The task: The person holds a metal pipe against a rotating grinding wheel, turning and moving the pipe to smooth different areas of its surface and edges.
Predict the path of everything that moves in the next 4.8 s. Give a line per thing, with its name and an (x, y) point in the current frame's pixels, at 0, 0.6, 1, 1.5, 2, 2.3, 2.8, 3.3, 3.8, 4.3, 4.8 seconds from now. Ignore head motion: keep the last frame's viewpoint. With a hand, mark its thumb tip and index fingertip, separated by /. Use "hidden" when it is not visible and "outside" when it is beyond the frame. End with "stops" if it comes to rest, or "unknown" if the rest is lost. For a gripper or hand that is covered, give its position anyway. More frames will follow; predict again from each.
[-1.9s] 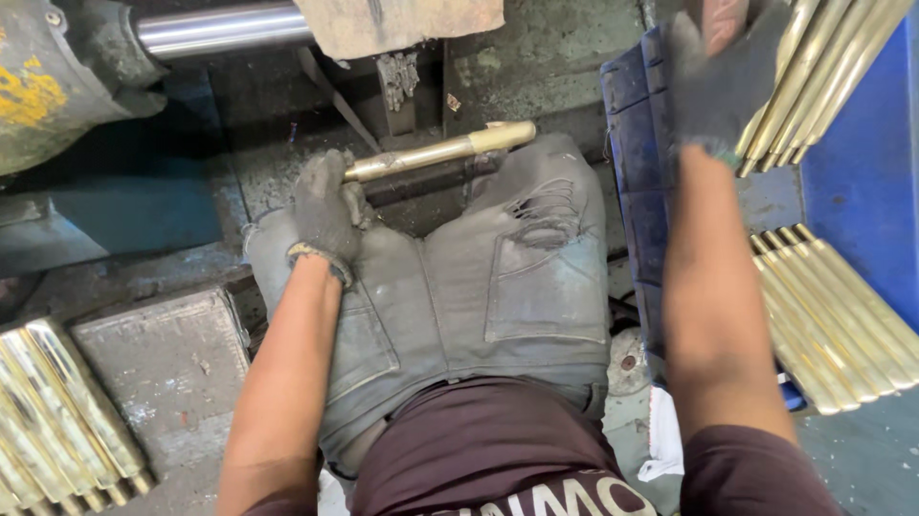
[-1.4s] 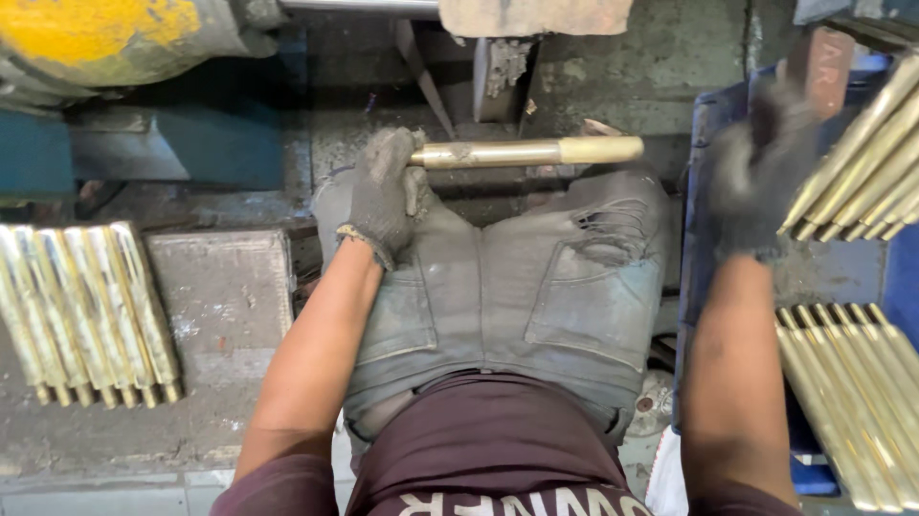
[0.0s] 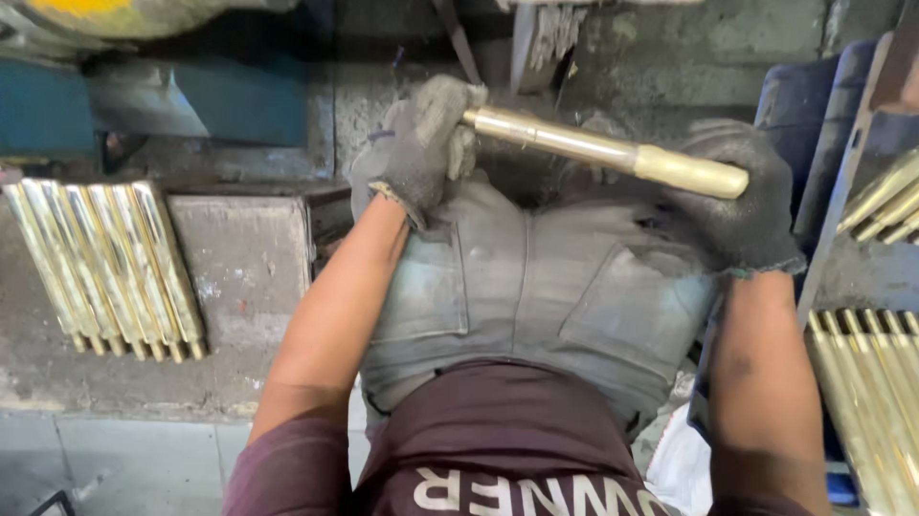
L-shaped brass pipe handle: (606, 151) (619, 149) (618, 152) (621, 156) (619, 148) (608, 141) (606, 162) (606, 151) (603, 148) (586, 139) (585, 271)
left hand: (457, 96)/(477, 110) (497, 74)/(507, 125) (498, 81)/(515, 114) (497, 81)/(516, 114) (496, 79)/(515, 109) (497, 76)/(512, 110) (486, 77)/(506, 120) (488, 87)/(501, 125) (486, 84)/(498, 116) (473, 79)/(498, 112) (595, 43)/(651, 79)
right hand: (663, 185)/(691, 173) (720, 164)/(724, 148) (706, 179)/(709, 151) (667, 203)/(702, 200) (668, 202)/(663, 202) (706, 151)/(692, 167) (697, 200)/(700, 183) (652, 187)/(690, 164) (639, 186)/(652, 198) (677, 138)/(658, 164) (531, 379)/(588, 370)

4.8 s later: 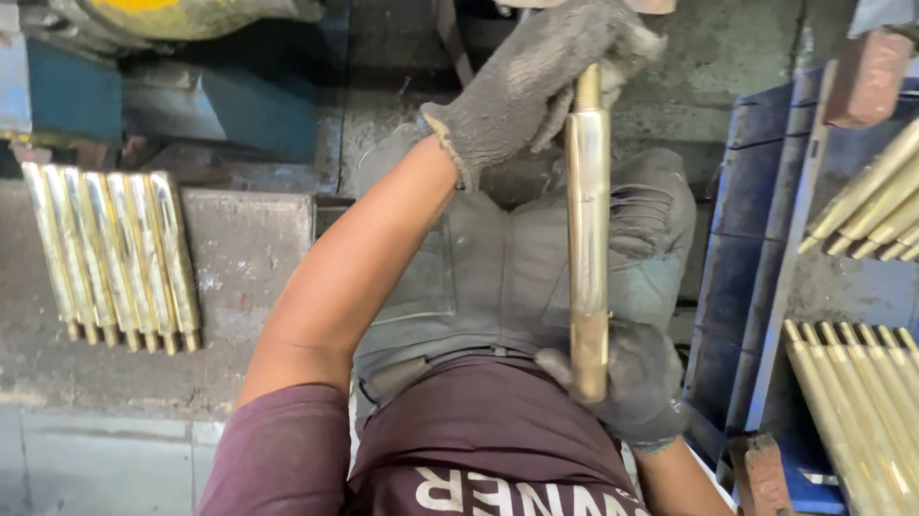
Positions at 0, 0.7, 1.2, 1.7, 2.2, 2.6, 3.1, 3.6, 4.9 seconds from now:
L-shaped brass pipe handle: (589, 236) (593, 242) (568, 137) (576, 137) (574, 135) (571, 126) (559, 127) (549, 124) (536, 126)
left hand: (595, 22)/(642, 60) (606, 38)/(654, 63) (449, 84)/(473, 107) (465, 93)/(483, 112) (464, 94)/(483, 111) (449, 84)/(471, 101) (448, 87)/(467, 102) (444, 83)/(463, 100) (434, 87)/(448, 104)
right hand: (538, 353)/(592, 338) (550, 354)/(600, 349) (653, 145)/(657, 129) (640, 161)/(662, 148) (625, 159)/(622, 158) (629, 152)/(630, 151) (628, 126)/(636, 120) (609, 148)/(615, 140) (596, 144)/(604, 132)

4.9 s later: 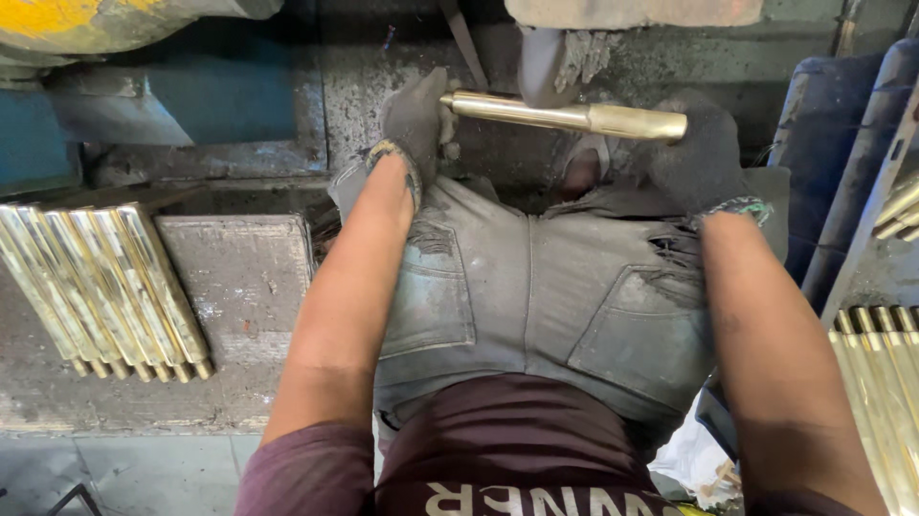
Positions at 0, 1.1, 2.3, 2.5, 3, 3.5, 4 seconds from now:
L-shaped brass pipe handle: (564, 115) (549, 111) (538, 104) (537, 109) (527, 111) (522, 96) (546, 149)
left hand: (439, 67)/(457, 86) (418, 60)/(443, 75) (402, 57)/(426, 71) (391, 55)/(422, 68) (400, 63)/(429, 80) (391, 54)/(419, 71) (340, 38)/(390, 44)
right hand: (636, 138)/(647, 122) (636, 113)/(657, 98) (613, 136)/(615, 140) (608, 134)/(630, 122) (592, 129)/(617, 117) (596, 122)/(593, 127) (640, 208)/(679, 189)

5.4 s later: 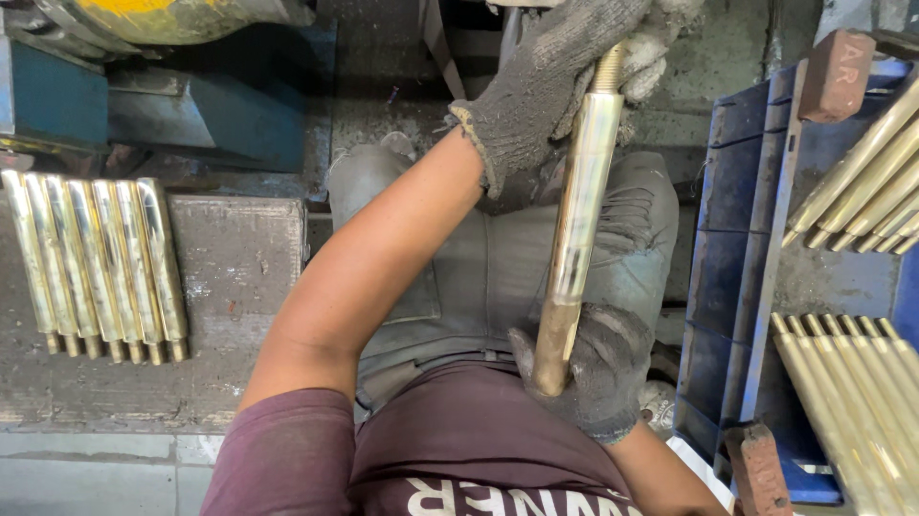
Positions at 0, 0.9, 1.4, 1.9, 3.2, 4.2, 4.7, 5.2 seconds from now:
L-shaped brass pipe handle: (579, 222) (223, 159) (380, 170) (488, 139) (457, 115) (472, 133) (484, 133) (486, 117)
reddish-brown polishing compound block: (836, 77) (836, 77) (836, 77) (836, 77) (515, 130) (820, 63) (805, 84) (805, 84)
left hand: (632, 5)/(657, 37) outside/(50, 196) (165, 161)/(201, 185) (369, 96)/(377, 123) (364, 104)/(375, 119) (368, 108)/(376, 126) (347, 87)/(366, 104) (375, 71)/(400, 88)
right hand: (517, 332)/(541, 324) (454, 320)/(418, 307) (535, 204)/(571, 139) (604, 179)/(610, 147) (509, 122)/(494, 126) (770, 82)/(842, 65) (557, 168)/(572, 131) (543, 142)/(552, 129)

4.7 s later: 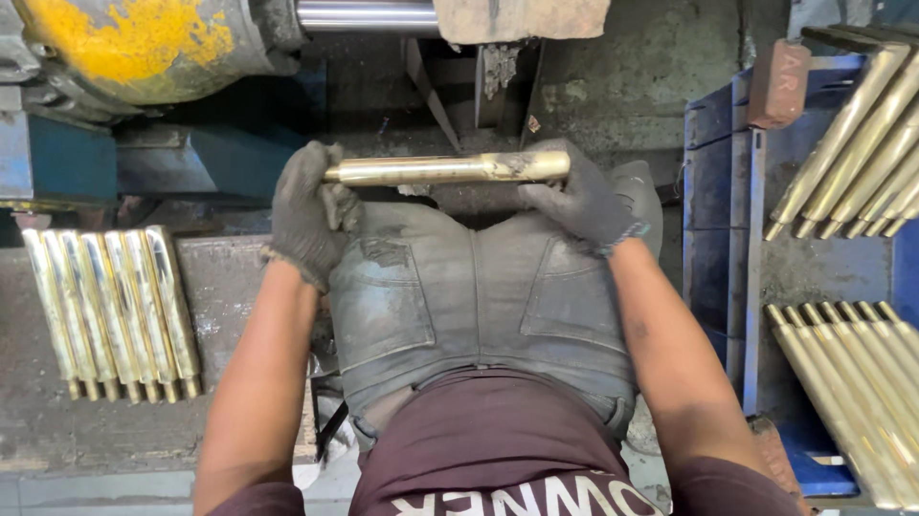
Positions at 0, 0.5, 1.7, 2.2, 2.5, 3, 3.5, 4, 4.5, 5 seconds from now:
L-shaped brass pipe handle: (448, 169) (455, 148) (447, 151) (446, 147) (441, 148) (434, 154) (430, 150) (421, 154) (421, 148) (412, 155)
left hand: (310, 144)/(331, 156) (343, 118)/(369, 130) (336, 112)/(359, 120) (337, 115)/(355, 132) (332, 121)/(351, 128) (323, 125)/(341, 133) (323, 131)/(340, 138) (308, 124)/(329, 128) (308, 125)/(325, 136) (293, 121)/(316, 127)
right hand: (524, 193)/(535, 156) (513, 166)/(521, 152) (513, 166)/(522, 151) (504, 166)/(506, 165) (501, 164)/(500, 155) (496, 166)/(505, 153) (490, 161)/(488, 166) (488, 169)/(505, 145) (482, 164)/(479, 168) (476, 173)/(497, 144)

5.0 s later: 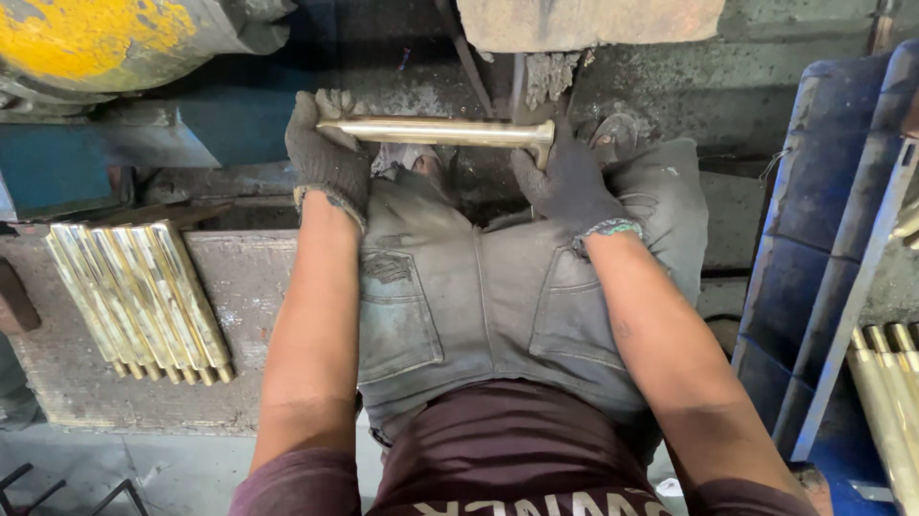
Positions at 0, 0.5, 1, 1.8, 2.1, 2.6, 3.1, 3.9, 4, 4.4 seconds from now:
L-shaped brass pipe handle: (439, 132) (444, 129) (433, 132) (435, 137) (440, 131) (439, 122) (427, 132) (466, 246) (460, 241) (471, 168)
reddish-brown polishing compound block: (913, 115) (913, 115) (913, 115) (913, 115) (913, 115) (913, 115) (913, 115) (913, 115) (913, 115) outside
left hand: (296, 90)/(323, 99) (303, 94)/(327, 105) (287, 96)/(310, 99) (290, 104)/(312, 110) (300, 99)/(314, 115) (305, 99)/(319, 114) (281, 97)/(302, 101) (277, 257)/(308, 249) (285, 255)/(314, 249) (330, 186)/(353, 194)
right hand: (516, 155)/(545, 115) (512, 161)/(519, 166) (513, 180)/(528, 153) (506, 164)/(516, 168) (507, 164)/(518, 177) (512, 153)/(513, 152) (508, 157)/(512, 150) (570, 242)/(604, 185) (638, 216)/(670, 155) outside

